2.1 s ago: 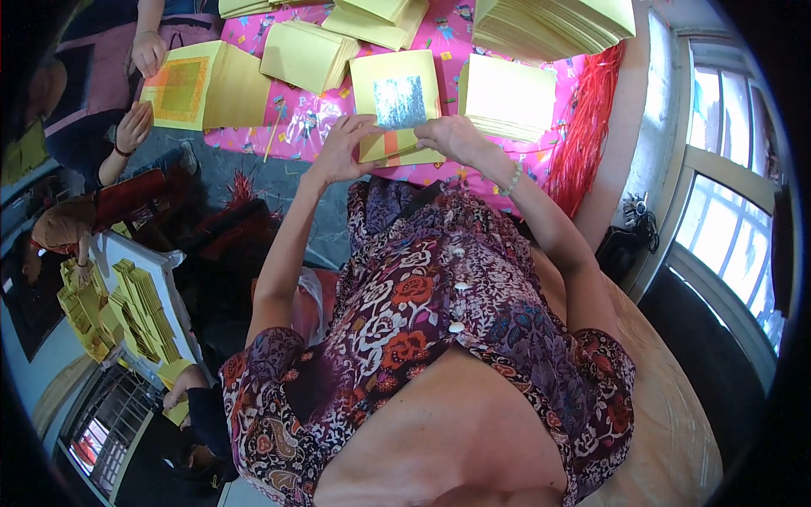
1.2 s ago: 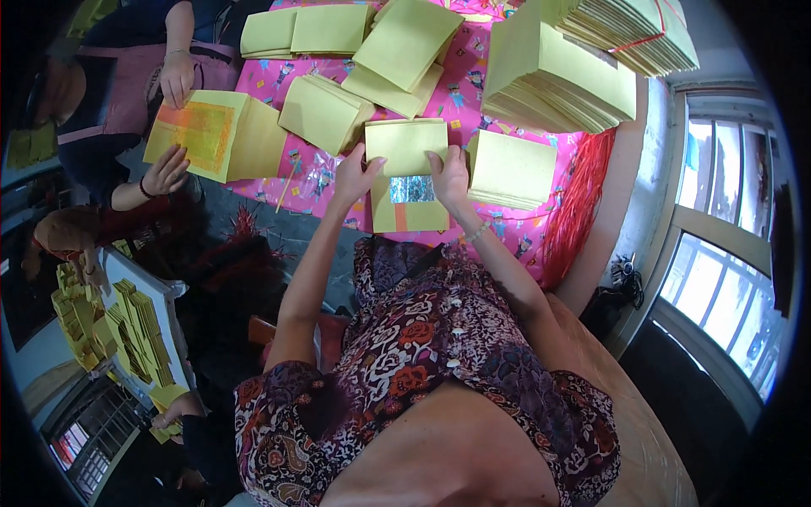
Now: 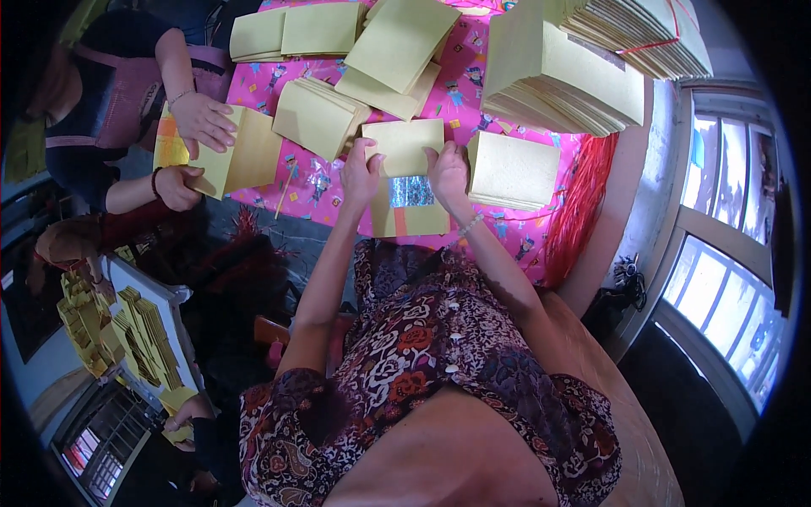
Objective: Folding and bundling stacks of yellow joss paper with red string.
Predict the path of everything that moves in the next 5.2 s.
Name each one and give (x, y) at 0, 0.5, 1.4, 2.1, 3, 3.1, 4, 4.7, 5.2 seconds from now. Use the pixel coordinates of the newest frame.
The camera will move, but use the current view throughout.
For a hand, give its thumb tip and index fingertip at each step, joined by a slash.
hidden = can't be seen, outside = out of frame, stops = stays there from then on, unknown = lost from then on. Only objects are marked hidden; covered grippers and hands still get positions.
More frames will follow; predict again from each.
yellow joss paper sheet with silver foil: (403, 147) (404, 151) (410, 150) (411, 152) (407, 153) (407, 151) (414, 153) (427, 153) (440, 173)
left hand: (380, 154)/(369, 142) (381, 156)/(371, 144) (405, 169)/(394, 153) (412, 179)/(395, 158) (395, 177)/(385, 160) (394, 176)/(384, 159) (391, 180)/(391, 162) (401, 165)/(387, 161) (400, 189)/(396, 168)
right hand: (426, 149)/(445, 150) (427, 152)/(444, 152) (430, 152)/(448, 148) (424, 176)/(433, 170) (419, 174)/(428, 165) (419, 174)/(428, 164) (412, 178)/(436, 161) (433, 178)/(433, 174) (467, 189)/(488, 169)

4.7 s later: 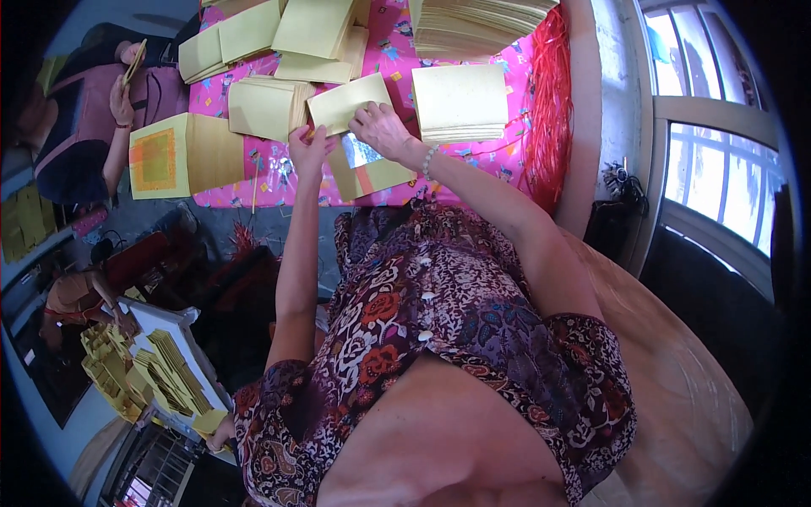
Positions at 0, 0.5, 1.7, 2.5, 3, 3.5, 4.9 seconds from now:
yellow joss paper sheet with silver foil: (348, 105) (355, 124) (430, 118) (413, 102) stops
left hand: (325, 127)/(312, 127) (320, 154)/(312, 133) (410, 126)/(403, 118) (384, 142)/(389, 134) (387, 136)/(393, 126) (384, 135)/(392, 125) (380, 151)/(381, 138)
right hand: (363, 131)/(362, 126) (391, 133)/(409, 102) (450, 115)/(450, 97) (425, 128)/(425, 111) (422, 123)/(421, 102) (422, 124)/(422, 97) (413, 125)/(427, 96)

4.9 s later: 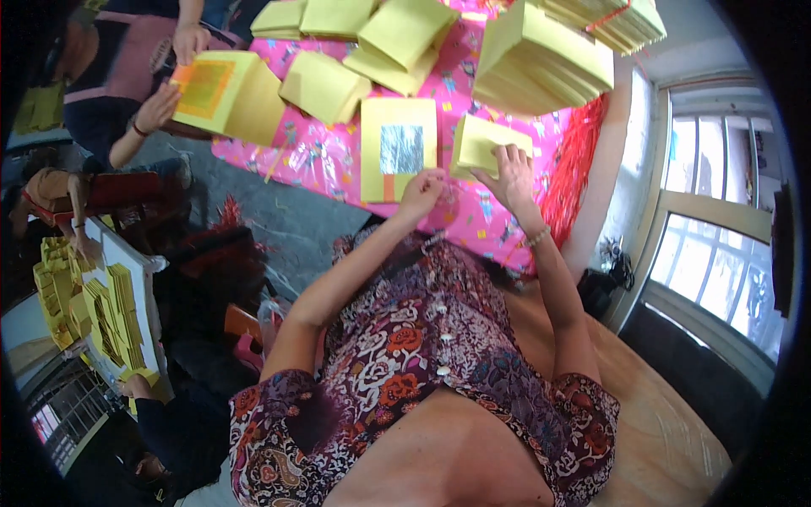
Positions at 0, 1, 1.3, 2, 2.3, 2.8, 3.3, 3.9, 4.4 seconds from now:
stack of folded yellow joss paper: (405, 28) outside outside (466, 33) (495, 109) (562, 153) (551, 132) (505, 122) (504, 122)
left hand: (442, 184)/(445, 173) outside outside (459, 29)/outside (499, 106)/(519, 67) (532, 80)/(517, 66) (495, 137)/(482, 153) (479, 150)/(460, 154) (490, 146)/(485, 144)
right hand: (478, 171)/(497, 150) outside outside (517, 39)/outside (522, 125)/(544, 67) (596, 168)/(591, 135) (587, 140)/(571, 117) (534, 115)/(519, 102) (530, 115)/(520, 105)

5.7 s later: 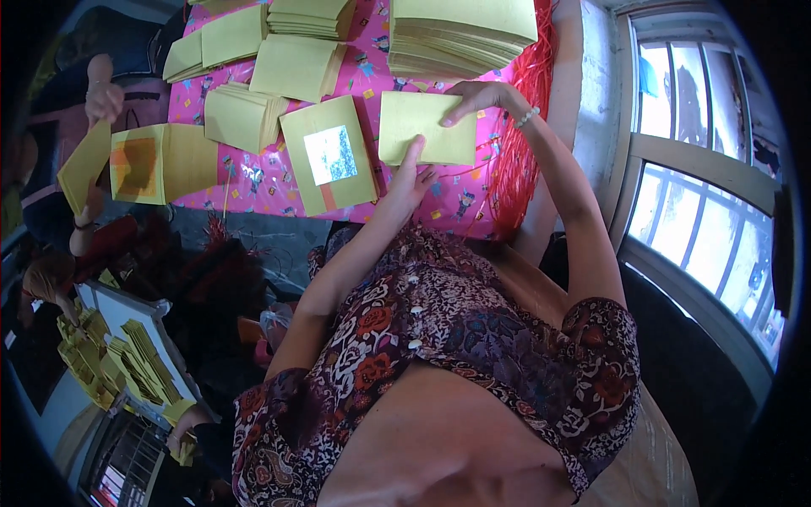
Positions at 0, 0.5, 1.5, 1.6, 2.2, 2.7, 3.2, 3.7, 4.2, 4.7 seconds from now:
stack of folded yellow joss paper: (428, 128) (439, 131) (462, 146) (465, 146) (483, 141) (510, 145) (513, 149) (518, 147) (517, 145) (515, 160)
left hand: (420, 139)/(418, 145) (427, 142)/(423, 151) (447, 136)/(426, 128) (441, 128)/(431, 124) (462, 117)/(465, 119) (492, 122)/(492, 122) (514, 141)/(511, 145) (516, 140)/(513, 145) (517, 137)/(515, 142) (495, 126)/(497, 121)
right hand: (445, 127)/(440, 108) (447, 114)/(440, 107) (483, 98)/(455, 110) (485, 97)/(457, 109) (505, 92)/(474, 104) (532, 103)/(503, 109) (533, 119)/(510, 117) (548, 127)/(520, 122) (543, 123)/(518, 120) (527, 108)/(501, 113)

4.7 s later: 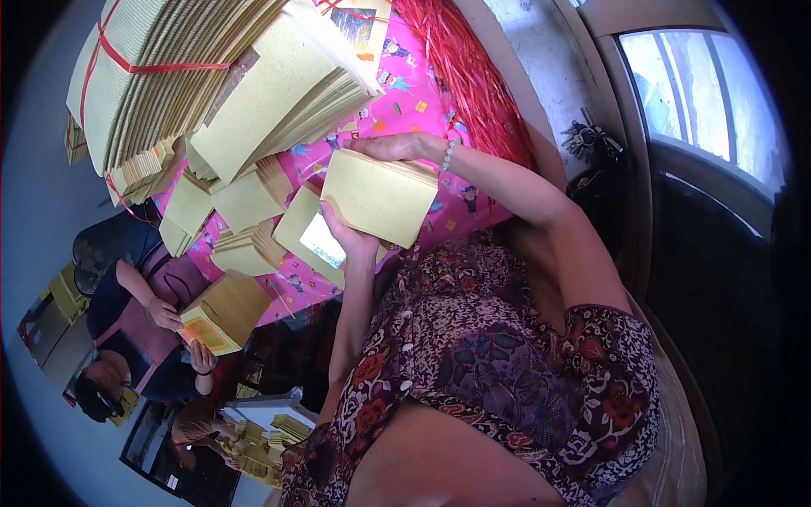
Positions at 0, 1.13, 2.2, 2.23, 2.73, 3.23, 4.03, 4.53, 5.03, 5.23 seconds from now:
stack of folded yellow joss paper: (379, 198) (376, 180) (375, 183) (375, 183) (374, 180) (369, 177) (372, 182) (368, 187) stops
length of red string: hidden hidden hidden hidden hidden hidden hidden (421, 123) (440, 296) (426, 292)
left hand: (317, 204)/(336, 177) (308, 165)/(331, 161) (339, 169)/(353, 170) (339, 168)/(353, 170) (315, 177)/(336, 175) (325, 236)/(351, 218) (330, 235)/(353, 216) (305, 280)/(296, 264) (372, 248)/(404, 229) (333, 244)/(358, 227)
right hand: (343, 145)/(337, 164) (443, 183)/(418, 182) (438, 191)/(404, 183) (438, 191)/(404, 183) (432, 192)/(408, 193) (362, 174)/(368, 168) (371, 142)/(388, 136) (397, 97)/(414, 95) (452, 323)/(464, 321) (476, 327)/(482, 325)

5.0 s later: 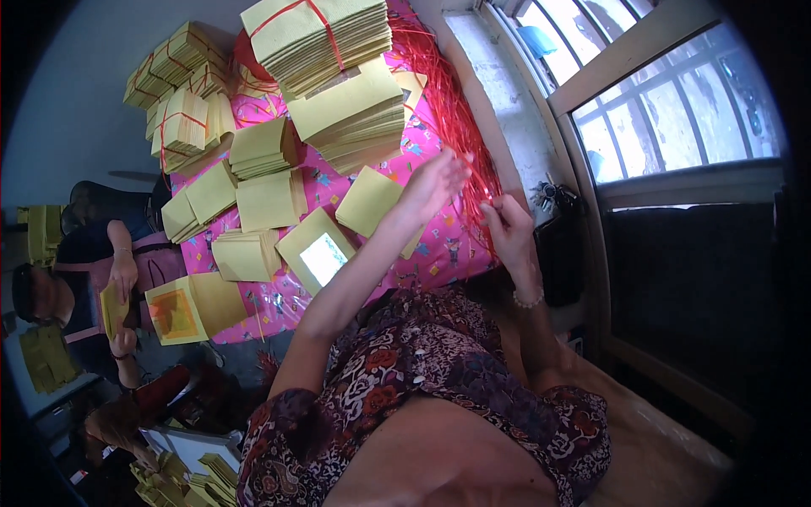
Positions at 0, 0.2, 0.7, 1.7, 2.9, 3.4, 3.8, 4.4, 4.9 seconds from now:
length of red string: (479, 188) (474, 178) (478, 172) (527, 177) (339, 231) stops
left hand: (447, 150)/(461, 150) (434, 134)/(449, 130) (453, 154)/(471, 158) (530, 182)/(539, 186) (317, 247)/(325, 240) (323, 254)/(332, 247) (328, 242)/(335, 238) (322, 236)/(329, 233) (320, 242)/(327, 239)
right hand: (485, 207)/(491, 211) (497, 219)/(500, 220) (487, 175)/(469, 173) (540, 229)/(521, 209) (368, 174)/(372, 181) (359, 179)/(363, 187) (358, 186)/(359, 192) (348, 193)/(349, 197) (344, 193)/(345, 199)

